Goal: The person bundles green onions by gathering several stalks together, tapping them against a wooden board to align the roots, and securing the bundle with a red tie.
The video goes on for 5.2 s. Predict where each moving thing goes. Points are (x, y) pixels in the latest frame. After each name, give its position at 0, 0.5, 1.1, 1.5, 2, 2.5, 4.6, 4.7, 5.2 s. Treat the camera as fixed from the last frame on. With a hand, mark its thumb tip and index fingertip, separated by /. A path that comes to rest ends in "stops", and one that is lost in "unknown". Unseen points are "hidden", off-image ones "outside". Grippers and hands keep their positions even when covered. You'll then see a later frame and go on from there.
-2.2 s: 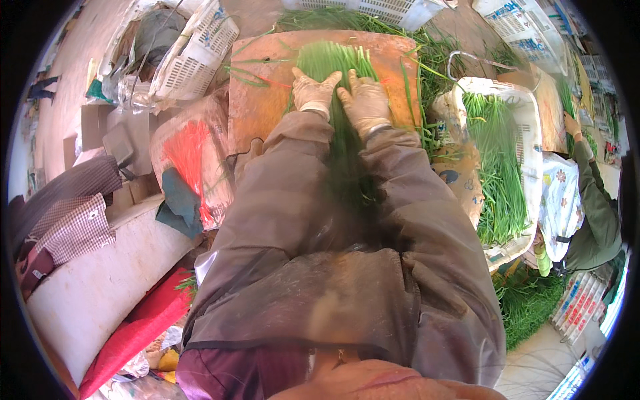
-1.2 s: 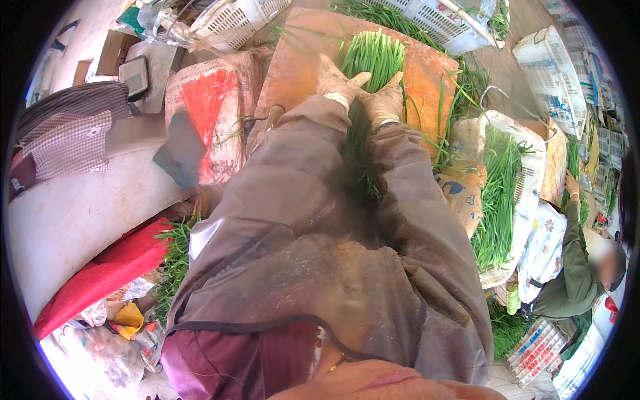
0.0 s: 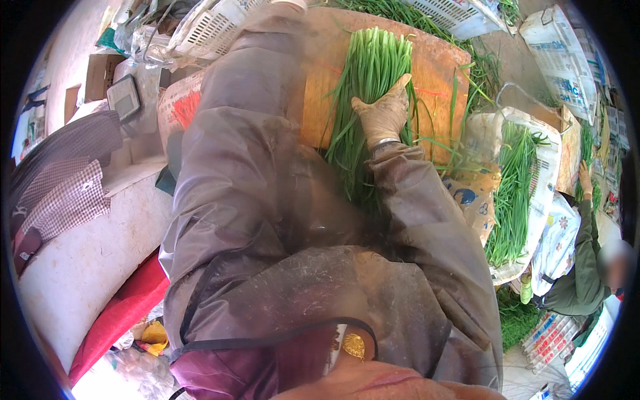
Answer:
large bunch of green onions: (362, 110) (361, 110) (359, 106) (357, 114) (365, 127) (380, 117) (365, 123) stops
red tie: (425, 92) (416, 88) (332, 66) (392, 62) (407, 84) (411, 71) (402, 78) stops
left hand: outside (319, 62)/(316, 62) (313, 67)/(314, 69) (382, 68)/(385, 57) (408, 86)/(405, 83) (415, 73)/(413, 71) (398, 76)/(400, 68) stops

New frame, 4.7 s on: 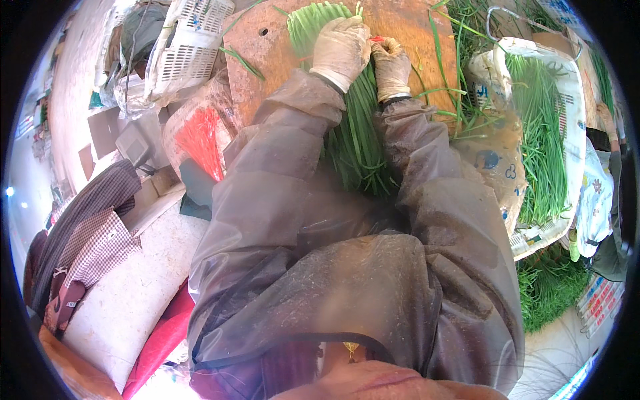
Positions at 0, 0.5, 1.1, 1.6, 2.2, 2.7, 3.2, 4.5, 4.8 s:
large bunch of green onions: (352, 100) (354, 100) (355, 102) (357, 103) (358, 104) (358, 103) (358, 104) (356, 92) (375, 86)
red tie: (375, 40) (377, 40) (378, 38) (379, 37) (380, 38) (380, 39) (377, 41) (350, 41) (365, 24)
left hand: (367, 40)/(366, 31) (369, 40)/(367, 32) (371, 41)/(368, 32) (371, 41)/(368, 32) (372, 40)/(371, 33) (372, 42)/(369, 32) (372, 41)/(369, 33) (328, 54)/(312, 44) (352, 66)/(342, 43)
right hand: (369, 41)/(373, 42) (369, 42)/(373, 44) (370, 41)/(374, 46) (368, 42)/(374, 47) (370, 42)/(375, 46) (372, 42)/(376, 46) (371, 44)/(375, 45) (367, 60)/(381, 54) (388, 79)/(382, 67)

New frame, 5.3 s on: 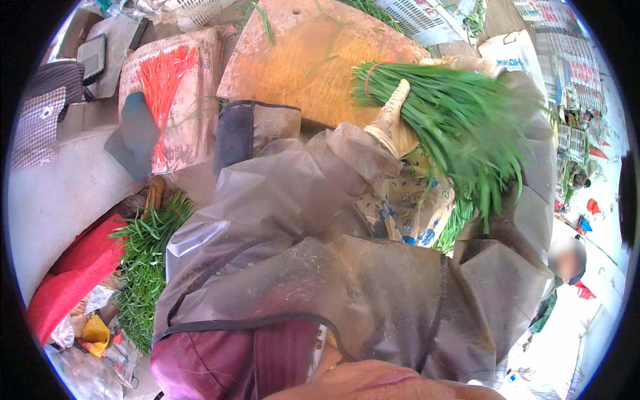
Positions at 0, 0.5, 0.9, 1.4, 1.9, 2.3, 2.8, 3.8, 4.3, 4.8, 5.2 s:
large bunch of green onions: (445, 115) (445, 103) (389, 78) (330, 84) (327, 67) (308, 78) (427, 97) (410, 106) (375, 124) (378, 137) (377, 133)
red tie: (368, 80) (367, 84) (411, 44) (382, 85) (375, 82) (371, 69) (355, 25) (392, 182) (357, 210) (356, 206) (361, 198)
left hand: (410, 81)/(431, 85) (414, 85)/(426, 85) (372, 90)/(376, 53) (293, 46)/(296, 16) (371, 95)/(383, 44) (366, 91)/(364, 68) (427, 137)/(440, 88) (397, 142)/(414, 115) (367, 169)/(385, 140) (378, 165)/(385, 144) (371, 141)/(380, 134)
right hand: (424, 73)/(421, 81) (416, 87)/(417, 77) (364, 108)/(369, 98) (409, 111)/(407, 115) (404, 97)/(393, 100) (390, 18)/(381, 19) (453, 157)/(397, 127) (465, 118)/(458, 96) (512, 112)/(515, 96) (457, 86)/(442, 74) (417, 117)/(409, 115)

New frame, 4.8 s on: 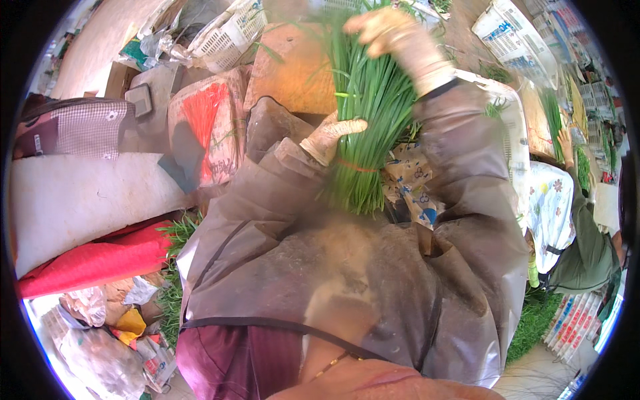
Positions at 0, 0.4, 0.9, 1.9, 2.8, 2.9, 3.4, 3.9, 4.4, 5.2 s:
large bunch of green onions: (368, 110) (370, 109) (369, 122) (365, 93) (421, 18) (491, 26) (526, 289) (463, 290) (472, 283) hidden
red tie: (356, 167) (364, 163) (364, 169) (368, 158) (432, 165) (443, 167) (506, 271) hidden hidden hidden
left hand: (362, 123)/(371, 110) (356, 109)/(368, 106) (351, 115)/(364, 112) (360, 110)/(358, 89) (419, 90)/(418, 52) (459, 119)/(476, 73) (345, 37)/(344, 31) (349, 58)/(346, 57) (352, 79)/(351, 76) (372, 115)/(367, 112)
right hand: (379, 27)/(367, 26) (375, 71)/(373, 74) (359, 105)/(361, 105) (378, 91)/(384, 75) (440, 97)/(487, 74) (503, 109)/(541, 97) (535, 291)/(531, 305) (488, 299)/(480, 313) (522, 275)/(524, 274) (489, 217)/(502, 207)

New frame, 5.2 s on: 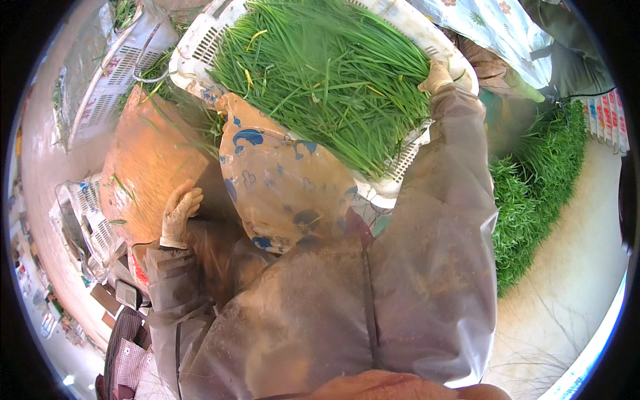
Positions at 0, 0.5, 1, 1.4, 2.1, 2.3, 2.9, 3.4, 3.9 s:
small bunch of green onions: hidden hidden (378, 52) (448, 53) (173, 256) (171, 269) (152, 174) (160, 213) (161, 273)
left hand: (187, 194)/(190, 183) (181, 200)/(186, 190) (169, 178)/(177, 166) (175, 196)/(178, 179) (147, 290)/(178, 253) (152, 261)/(167, 216) (131, 191)/(135, 168) (144, 204)/(149, 191) (197, 314)/(193, 291)
right hand: (424, 82)/(430, 56) (400, 77)/(405, 64) (399, 74)/(397, 67) (451, 62)/(433, 37) (156, 181)/(152, 167) (96, 230)/(76, 237) (155, 197)/(149, 165) (166, 228)/(154, 195) (105, 169)/(103, 172)

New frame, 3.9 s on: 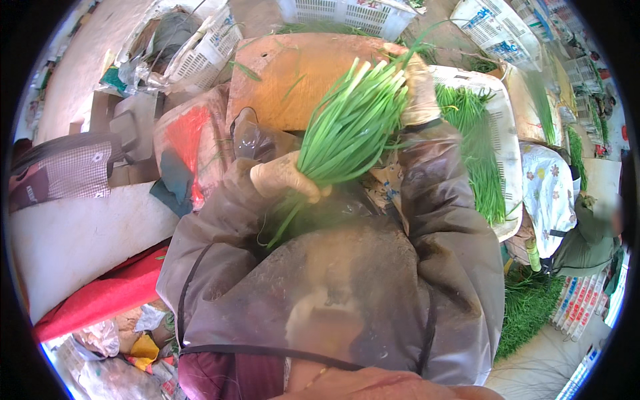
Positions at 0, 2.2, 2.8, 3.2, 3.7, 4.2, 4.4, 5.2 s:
small bunch of green onions: (340, 135) (279, 161) (259, 158) (272, 150) (279, 161) (276, 166) (259, 172) (405, 125)
left hand: (316, 198)/(335, 178) (246, 163)/(278, 129) (258, 218)/(263, 183) (267, 211)/(277, 186) (271, 220)/(287, 196) (265, 226)/(285, 199) (250, 230)/(273, 201) (312, 104)/(305, 73)
right hand: (412, 55)/(398, 50) (478, 108)/(458, 99) (399, 94)/(401, 87) (364, 126)/(369, 93) (345, 110)/(348, 97) (343, 113)/(346, 104) (397, 84)/(404, 78) (388, 151)/(392, 114)

